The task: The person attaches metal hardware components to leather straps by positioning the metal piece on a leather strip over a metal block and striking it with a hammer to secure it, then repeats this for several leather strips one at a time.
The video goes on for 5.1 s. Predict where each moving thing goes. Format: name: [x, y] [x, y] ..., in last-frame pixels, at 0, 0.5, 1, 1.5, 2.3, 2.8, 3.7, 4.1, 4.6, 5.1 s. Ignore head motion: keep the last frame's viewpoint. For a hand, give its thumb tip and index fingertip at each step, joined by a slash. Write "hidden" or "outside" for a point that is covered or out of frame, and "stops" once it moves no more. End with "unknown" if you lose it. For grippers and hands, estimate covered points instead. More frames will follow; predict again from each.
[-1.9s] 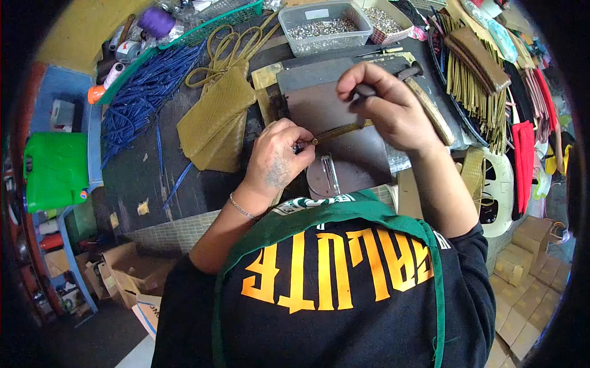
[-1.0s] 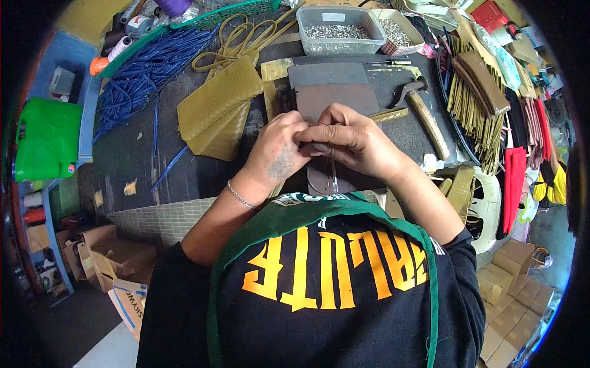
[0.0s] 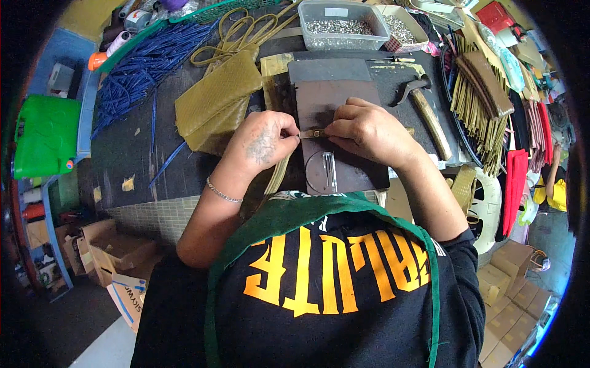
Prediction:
wooden-handled hammer: [425, 112] [425, 112] [425, 112] [425, 112] [425, 112] [425, 112] [482, 87] [458, 101] [382, 108] [398, 83]
metal rivet-setting punch: hidden hidden hidden hidden [319, 136] [310, 145] [316, 135] [316, 132] [315, 129] [318, 123]
left hand: [295, 141]/[290, 136] [296, 143]/[294, 138] [297, 143]/[295, 137] [311, 142]/[309, 133] [316, 143]/[309, 132] [324, 148]/[316, 129] [326, 147]/[312, 137] [330, 147]/[311, 138] [322, 143]/[316, 132] [325, 137]/[319, 129]
right hand: [339, 141]/[335, 133] [333, 143]/[324, 133] [331, 146]/[326, 139] [335, 142]/[325, 135] [319, 141]/[305, 118] [316, 149]/[293, 129] [473, 108]/[477, 93] [443, 161]/[475, 88] [401, 149]/[403, 97] [416, 139]/[426, 72]

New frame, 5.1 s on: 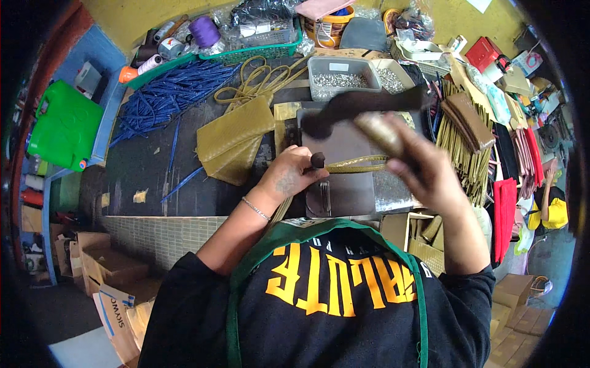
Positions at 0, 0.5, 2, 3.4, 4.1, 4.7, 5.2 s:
wooden-handled hammer: [376, 124] [430, 107] hidden [408, 155] stops
metal rivet-setting punch: [317, 162] [316, 165] hidden [372, 144] stops
olive leather pouch with wrist strap: [281, 210] [280, 212] [279, 210] [268, 212] [270, 206] [267, 210] [253, 209]
left hand: [323, 174]/[318, 167] [320, 177]/[313, 170] [301, 178]/[297, 175] [303, 177]/[304, 168] [297, 173]/[298, 165] [294, 177]/[292, 169] [276, 165]/[274, 160]
right hand: [390, 165]/[394, 114] [427, 140]/[437, 103] [368, 130]/[373, 122] [316, 179]/[315, 174] [322, 170]/[323, 159] [322, 169]/[327, 162] [299, 177]/[304, 169]

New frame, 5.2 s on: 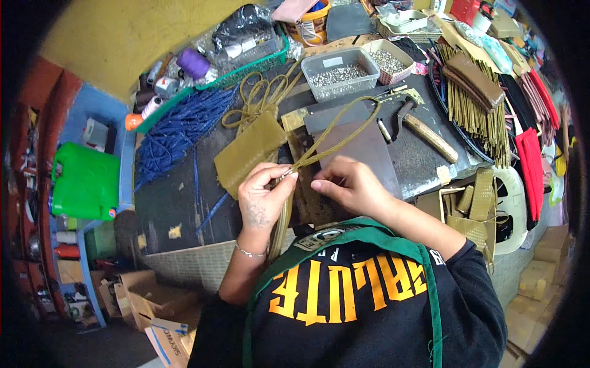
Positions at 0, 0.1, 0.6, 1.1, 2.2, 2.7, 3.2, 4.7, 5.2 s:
olive leather pouch with wrist strap: [281, 224] [283, 224] [284, 222] [295, 219] [301, 218] [299, 219] [304, 217] [301, 224] [307, 218]
left hand: [293, 176]/[290, 172] [296, 176]/[292, 171] [302, 188]/[304, 185] [311, 185]/[315, 185] [311, 160]/[311, 148] [311, 159]/[303, 154] [302, 143]/[296, 147] [327, 168]/[322, 162] [325, 163]/[323, 159]
right hand: [317, 183]/[320, 174] [304, 178]/[301, 173] [308, 174]/[308, 173] [323, 176]/[315, 166] [323, 166]/[313, 160] [312, 162]/[309, 163] [317, 146]/[310, 149] [330, 154]/[324, 139] [334, 153]/[332, 142]

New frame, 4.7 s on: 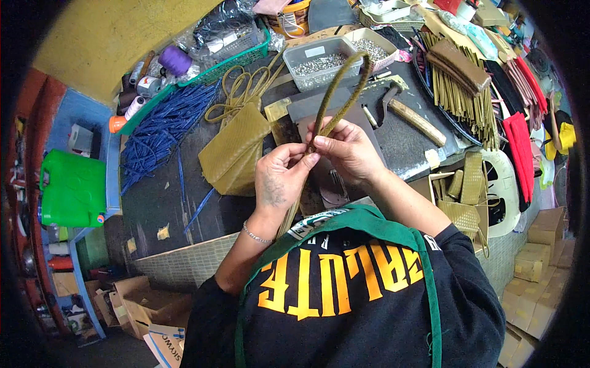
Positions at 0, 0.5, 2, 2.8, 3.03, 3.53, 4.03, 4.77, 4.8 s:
olive leather pouch with wrist strap: [233, 142] [233, 142] [237, 141] [241, 136] [251, 160] [275, 205] [309, 193] [287, 196] [287, 197]
left hand: [315, 155]/[310, 150] [312, 151]/[310, 148] [249, 108]/[237, 116] [230, 101]/[231, 99] [249, 107]/[253, 103] [301, 159]/[302, 147] [336, 182]/[322, 154] [307, 167]/[314, 166] [309, 165]/[316, 166]

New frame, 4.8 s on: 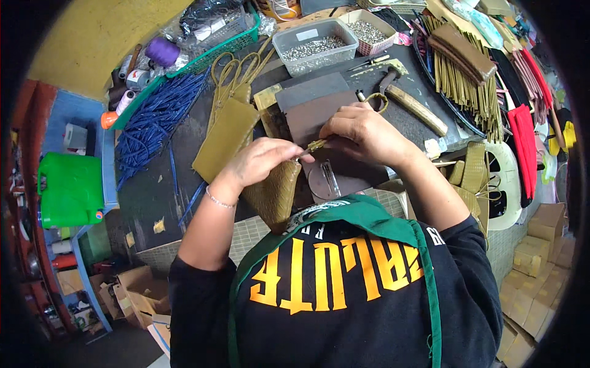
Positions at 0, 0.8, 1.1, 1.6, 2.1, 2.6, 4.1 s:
olive leather pouch with wrist strap: [275, 193] [284, 200] [285, 198] [290, 186] [245, 202] [263, 214] [279, 202]
left hand: [298, 159]/[306, 159] [310, 161]/[309, 168] [307, 156]/[307, 155] [293, 170]/[297, 158] [272, 183]/[262, 183] [282, 214]/[269, 193] [314, 164]/[308, 163]
right hand: [333, 146]/[327, 137] [338, 152]/[328, 143] [330, 156]/[324, 145] [338, 152]/[327, 140] [326, 150]/[313, 146] [336, 151]/[318, 146] [365, 102]/[371, 102]

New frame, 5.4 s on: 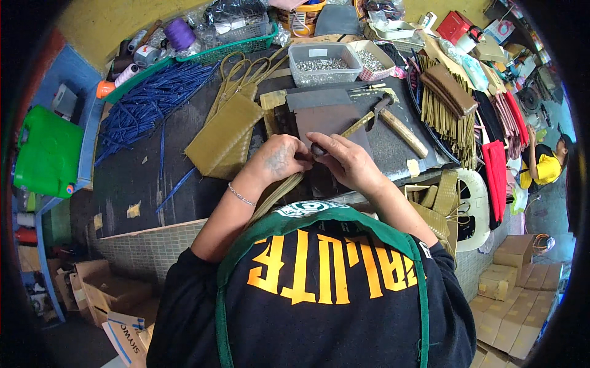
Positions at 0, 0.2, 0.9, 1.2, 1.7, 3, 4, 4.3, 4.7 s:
wooden-handled hammer: [397, 127] [397, 127] [397, 127] [397, 127] [397, 127] [402, 120] [377, 129] [388, 128] [426, 96]
metal rivet-setting punch: [318, 150] [317, 150] [310, 150] [304, 142] [306, 146] [317, 151] [321, 148] [320, 149] [316, 148]
olive leather pouch with wrist strap: [277, 193] [277, 193] [271, 200] [272, 193] [271, 195] [275, 206] stops
left hand: [308, 166]/[304, 157] [304, 167]/[303, 157] [318, 163]/[315, 154] [314, 159]/[313, 149] [315, 162]/[315, 150] [319, 166]/[308, 155] [323, 163]/[315, 152] [323, 163]/[312, 155] [319, 162]/[306, 157]
right hand: [324, 160]/[312, 132] [323, 158]/[310, 133] [330, 160]/[329, 153] [325, 162]/[322, 150] [321, 164]/[318, 152] [393, 152]/[399, 114] [389, 149]/[393, 114] [399, 149]/[400, 109] [425, 115]/[432, 91]

